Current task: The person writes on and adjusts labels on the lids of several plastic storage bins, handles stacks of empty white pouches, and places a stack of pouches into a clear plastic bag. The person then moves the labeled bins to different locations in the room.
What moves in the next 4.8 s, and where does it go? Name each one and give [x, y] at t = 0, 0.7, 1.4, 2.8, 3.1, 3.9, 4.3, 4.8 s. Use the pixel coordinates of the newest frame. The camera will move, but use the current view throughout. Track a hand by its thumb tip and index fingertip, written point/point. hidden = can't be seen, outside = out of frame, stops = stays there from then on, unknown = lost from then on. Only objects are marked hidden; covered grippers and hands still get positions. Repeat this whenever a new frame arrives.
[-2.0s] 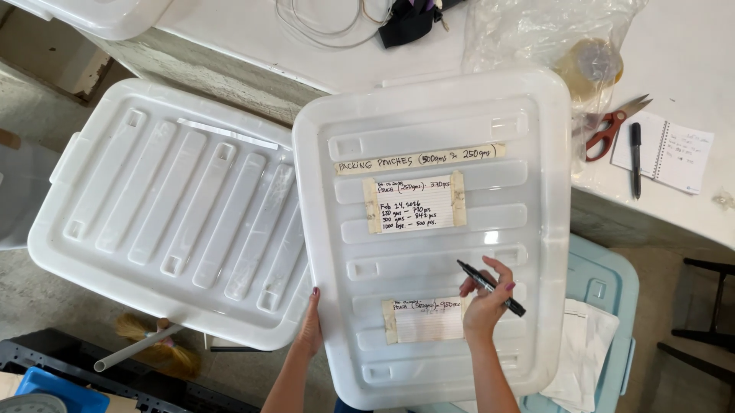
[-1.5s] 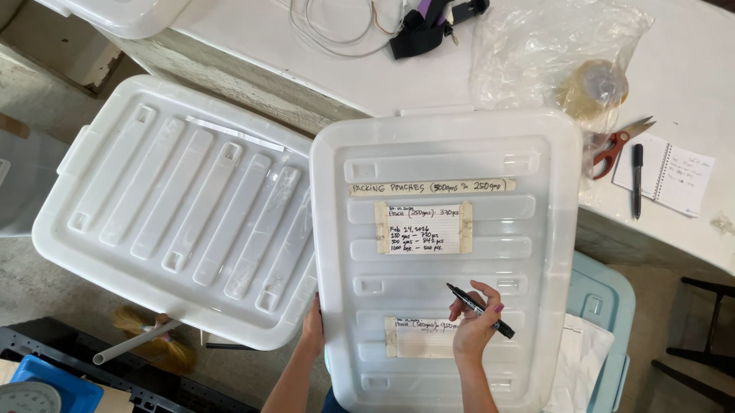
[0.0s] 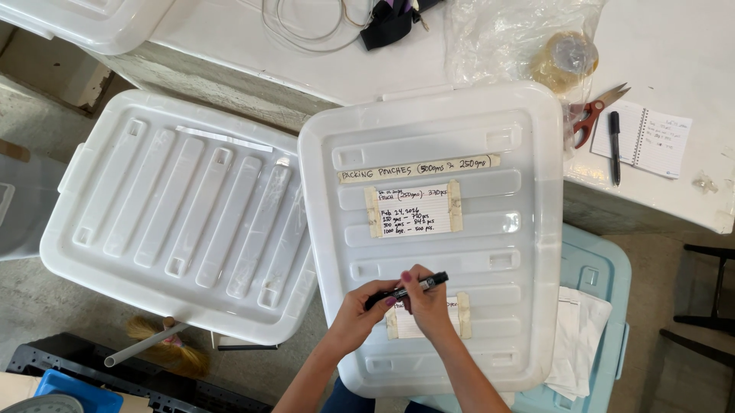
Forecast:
black marker: [408, 290] [364, 318] [310, 260] stops
left hand: [393, 299]/[402, 284] [345, 274]/[346, 295] [327, 228]/[294, 222] [322, 225]/[310, 220] stops
right hand: [403, 271]/[403, 291] [368, 320]/[370, 327] [341, 189]/[348, 186] [350, 185]/[352, 185] [355, 184]/[358, 182] [352, 180]/[352, 179] [347, 178]/[346, 181] [347, 181]/[347, 183]

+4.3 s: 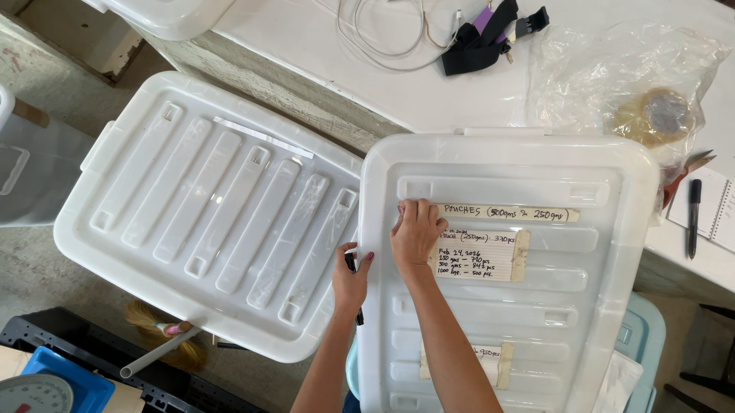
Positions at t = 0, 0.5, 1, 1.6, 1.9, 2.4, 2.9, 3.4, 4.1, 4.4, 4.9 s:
right hand: [404, 206]/[403, 210] [402, 209]/[403, 212] [399, 210]/[404, 208] [403, 210]/[403, 209] [404, 211]/[401, 210] [405, 211]/[401, 214] [413, 214]/[416, 212] [398, 210]/[397, 213] [415, 211]/[417, 212] [409, 212]/[411, 215] [437, 218]/[434, 221]

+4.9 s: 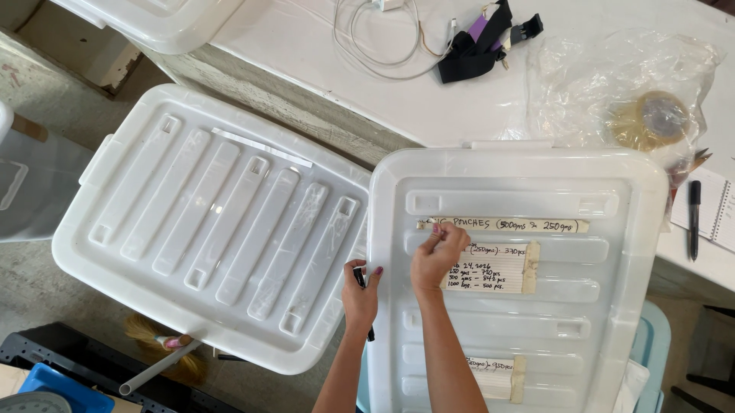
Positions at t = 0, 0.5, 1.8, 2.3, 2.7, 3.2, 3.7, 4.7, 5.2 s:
white bin lid with paper labels: [506, 307] [507, 307] [510, 309] [508, 307] [508, 306] [513, 308] [506, 309] [491, 302] [494, 303]
masking tape label strip: [503, 225] [508, 224] [518, 227] [518, 225] [521, 225] [538, 228] [543, 232] [512, 220] [512, 220]
left hand: [377, 268]/[364, 266] [379, 268]/[365, 266] [385, 268]/[371, 267] [384, 267]/[368, 265] [383, 268]/[368, 265] [389, 269]/[373, 259] [388, 269]/[376, 260] [377, 273]/[363, 266] [397, 277]/[367, 266]
right hand: [439, 225]/[437, 228] [416, 226]/[426, 221] [442, 224]/[439, 226] [429, 225]/[446, 224] [451, 228]/[446, 231] [501, 237]/[495, 241] [571, 246]/[562, 247] [569, 224]/[592, 214] [574, 222]/[573, 219]

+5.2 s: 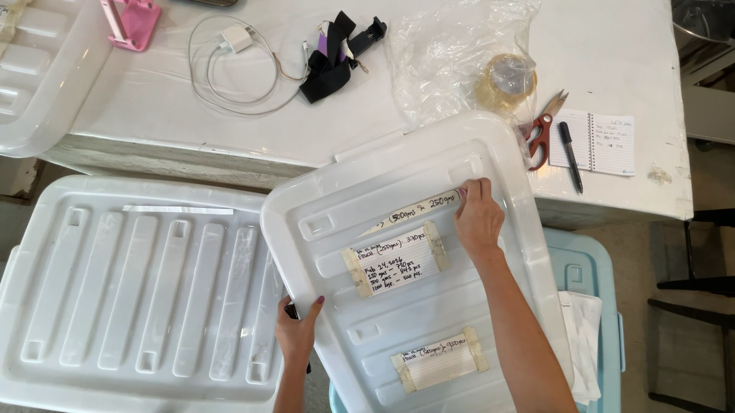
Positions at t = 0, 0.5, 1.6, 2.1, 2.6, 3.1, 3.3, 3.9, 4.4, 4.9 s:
black marker: [299, 335] [298, 335] [301, 346] stops
masking tape label strip: [415, 210] [415, 210] [413, 220] [415, 222] [417, 222] [413, 224] [413, 224] [415, 228] [401, 238] [388, 248]
left hand: [321, 300]/[296, 297] [321, 301]/[296, 297] [319, 316]/[301, 309] [321, 318]/[302, 312] stops
right hand: [469, 194]/[466, 192] [474, 194]/[464, 191] [462, 205]/[462, 210] [453, 214]/[460, 208] [463, 214]/[458, 208] [450, 225]/[444, 221] [442, 228]/[436, 226] [410, 248]/[405, 242] [385, 263]/[383, 259] [366, 278]/[364, 282]

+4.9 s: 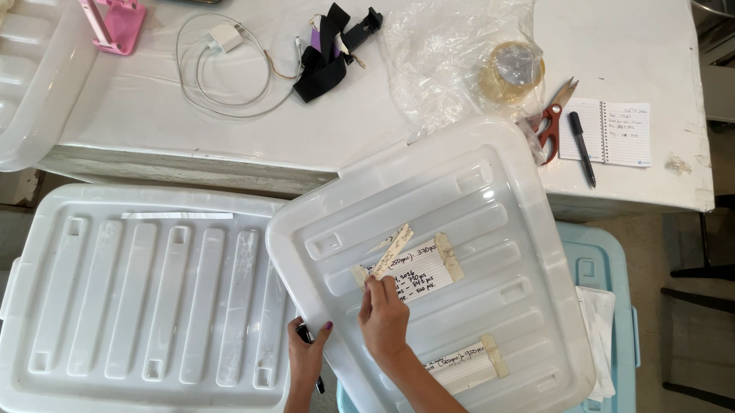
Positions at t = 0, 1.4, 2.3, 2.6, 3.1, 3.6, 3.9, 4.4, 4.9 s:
black marker: [311, 356] [342, 329] [344, 364] [340, 354] [322, 340] stops
masking tape label strip: [393, 251] [378, 299] [366, 326] [349, 314] [329, 304] stops
left hand: [329, 324]/[307, 319] [357, 314]/[363, 314] [368, 333]/[364, 336] [349, 319]/[350, 317] [331, 307]/[330, 309] [328, 302]/[321, 318] [328, 305]/[316, 323] [329, 305]/[317, 321] [328, 304]/[322, 318]
right hand: [370, 284]/[368, 288] [395, 280]/[382, 281] [448, 286]/[454, 266] [397, 252]/[399, 247] [386, 251]/[396, 248] [391, 250]/[398, 250] [393, 250]/[398, 251] [390, 251]/[401, 251] [396, 249]/[400, 251]

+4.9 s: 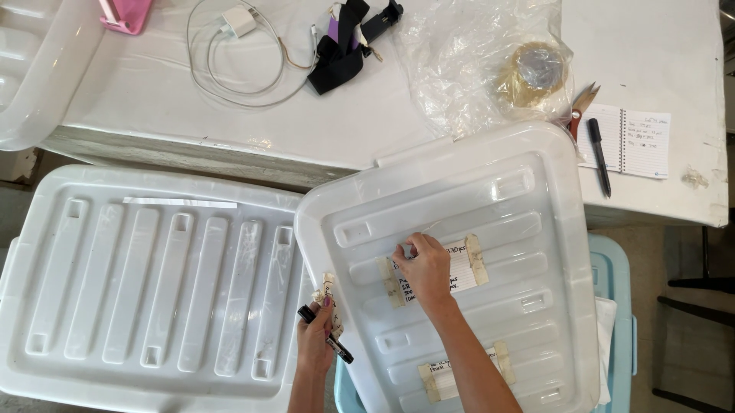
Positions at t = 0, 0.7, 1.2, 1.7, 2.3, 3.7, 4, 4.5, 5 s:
right hand: [403, 247]/[408, 249] [401, 247]/[406, 249] [403, 247]/[403, 250] [408, 245]/[403, 249] [406, 249]/[400, 253] [409, 243]/[416, 245] [410, 249]/[405, 247] [449, 235]/[446, 234] [521, 231]/[520, 232]

